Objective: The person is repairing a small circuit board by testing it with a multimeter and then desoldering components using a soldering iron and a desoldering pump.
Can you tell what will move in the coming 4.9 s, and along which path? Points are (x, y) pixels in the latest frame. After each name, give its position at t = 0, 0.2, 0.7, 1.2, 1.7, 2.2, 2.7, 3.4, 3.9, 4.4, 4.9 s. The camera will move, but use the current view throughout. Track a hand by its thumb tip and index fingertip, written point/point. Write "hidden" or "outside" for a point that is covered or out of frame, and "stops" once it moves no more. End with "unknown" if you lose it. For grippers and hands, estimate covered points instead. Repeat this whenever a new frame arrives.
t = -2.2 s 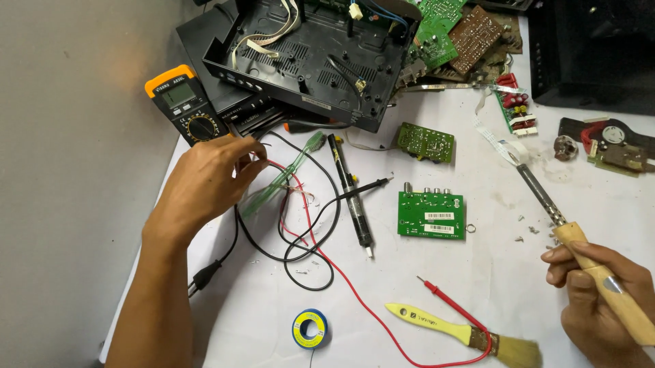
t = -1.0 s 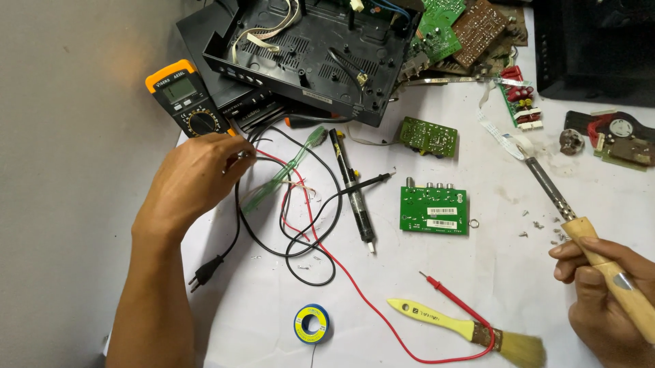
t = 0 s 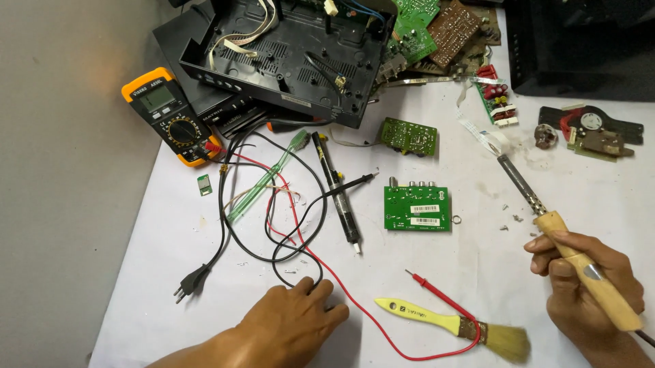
wooden-handled soldering iron: (558, 234) (556, 233) (545, 233) (530, 216) (515, 221) (518, 229) (521, 240) (525, 242) (514, 241) (506, 242) (505, 239)
blue spool of solder wire: (323, 299) (332, 288) (371, 176) (353, 172) (343, 177) (349, 194) (339, 198) (340, 194) stops
left hand: (317, 322)/(333, 314) (318, 310)/(341, 291) (389, 190)/(377, 165) (376, 181)/(380, 163) (369, 176)/(370, 167) (373, 196)/(370, 183) (361, 197)/(356, 189) (360, 195)/(359, 186) (359, 192)/(355, 185) stops
right hand: (559, 256)/(553, 235) (559, 259)/(550, 235) (549, 262)/(538, 236) (537, 239)/(533, 221) (524, 246)/(514, 224) (532, 252)/(520, 232) (544, 252)/(544, 238) (547, 250)/(538, 242) (533, 255)/(535, 240) (520, 257)/(520, 241) (526, 254)/(522, 235)

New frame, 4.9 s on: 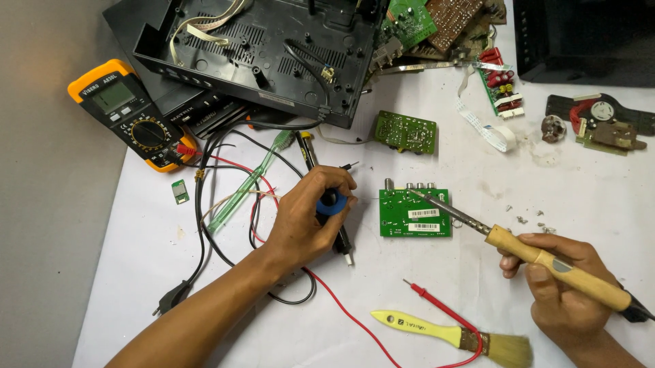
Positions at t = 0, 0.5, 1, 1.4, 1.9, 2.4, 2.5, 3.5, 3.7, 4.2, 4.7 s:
wooden-handled soldering iron: (509, 242) (519, 236) (518, 234) (517, 233) (531, 228) (527, 228) (526, 228) (527, 227) (527, 226) (526, 227) (522, 229)
blue spool of solder wire: (331, 199) (338, 209) (394, 288) (383, 291) stops
black and yellow desoldering pump: (323, 192) (323, 192) (323, 192) (325, 196) (327, 214) (199, 220) (184, 224) (161, 161) (179, 168) (217, 171) (238, 170)
left hand: (350, 198)/(343, 196) (360, 209)/(355, 203) (397, 302)/(410, 296) (340, 208)/(324, 199) (308, 237)/(314, 211) (168, 247)/(201, 210) (141, 252)/(177, 215) (13, 125)/(175, 191) (124, 167)/(185, 191) (155, 133)/(214, 152) (251, 176)/(245, 115)
right hand: (531, 260)/(526, 238) (542, 254)/(542, 232) (543, 250)/(542, 230) (541, 249)/(539, 230) (560, 242)/(557, 226) (558, 242)/(552, 227) (557, 241)/(550, 226) (559, 243)/(556, 226) (558, 241)/(554, 225) (556, 242)/(552, 226) (554, 244)/(547, 227)

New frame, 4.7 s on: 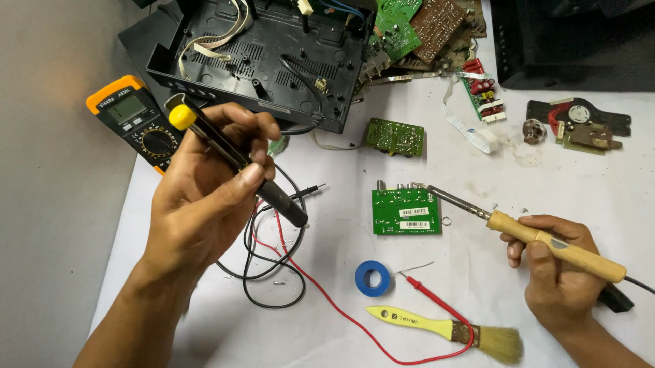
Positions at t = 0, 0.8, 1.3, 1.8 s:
black and yellow desoldering pump: (241, 166) (210, 174) (200, 173) (247, 159)
left hand: (252, 171)/(246, 119) (127, 150)/(222, 197) (202, 175)/(213, 162) (272, 166)/(261, 134)
right hand: (538, 238)/(532, 223) (535, 238)/(531, 223) (535, 237)/(532, 222) (526, 247)/(522, 229)

